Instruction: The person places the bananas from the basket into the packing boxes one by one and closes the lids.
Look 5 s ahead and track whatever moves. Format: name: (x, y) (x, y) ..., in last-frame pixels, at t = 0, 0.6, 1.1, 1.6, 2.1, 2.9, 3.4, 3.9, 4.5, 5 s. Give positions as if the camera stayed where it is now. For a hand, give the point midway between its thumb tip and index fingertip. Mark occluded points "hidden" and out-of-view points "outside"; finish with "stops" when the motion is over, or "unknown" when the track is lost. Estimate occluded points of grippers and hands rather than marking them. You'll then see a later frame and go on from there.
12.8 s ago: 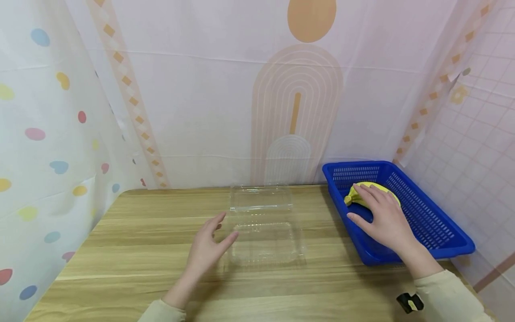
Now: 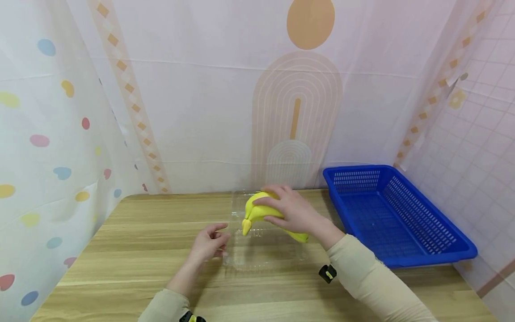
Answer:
yellow banana bunch: (271, 210) (266, 223) (263, 230) stops
left hand: (217, 230) (218, 229) (218, 230) (218, 230) (218, 229) (218, 230) (218, 229) (214, 223) (212, 205) (210, 200)
right hand: (248, 210) (239, 225) (235, 233) (235, 236) (234, 239) (239, 231) (252, 215) (267, 200) (282, 191) (287, 191)

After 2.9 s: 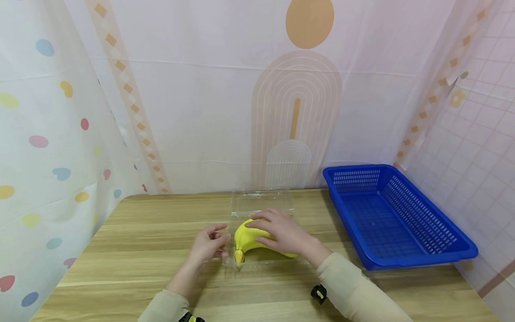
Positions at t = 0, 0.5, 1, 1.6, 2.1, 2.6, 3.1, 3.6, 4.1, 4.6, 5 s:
clear plastic clamshell box: (264, 235) (264, 235) (264, 235) (264, 235) (264, 235) (264, 235) (264, 235) (264, 231) (264, 225) stops
left hand: (218, 230) (218, 230) (214, 224) (212, 206) (210, 200) (210, 199) (215, 197) (215, 193) stops
right hand: (239, 231) (252, 215) (267, 200) (282, 191) (287, 190) (288, 193) (285, 195) (285, 190) (285, 185) stops

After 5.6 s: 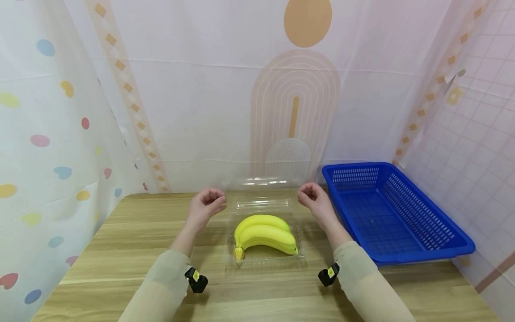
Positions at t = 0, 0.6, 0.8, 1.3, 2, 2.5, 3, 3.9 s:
clear plastic clamshell box: (264, 225) (264, 229) (264, 231) (264, 234) stops
left hand: (213, 197) (212, 206) (212, 210) (213, 220) (214, 233) (213, 237) stops
right hand: (287, 192) (289, 201) (290, 204) (292, 215) (291, 226) (292, 231) stops

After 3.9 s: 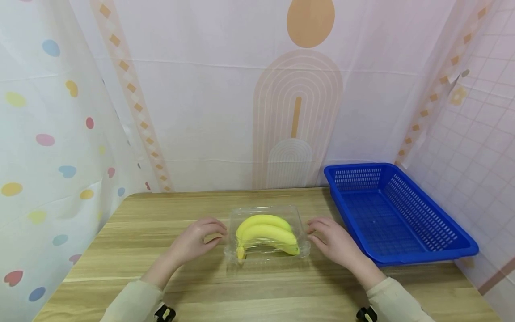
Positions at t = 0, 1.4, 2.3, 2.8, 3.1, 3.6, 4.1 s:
left hand: (213, 236) (209, 242) (217, 244) (218, 247) stops
right hand: (296, 234) (299, 234) (292, 238) (292, 240) stops

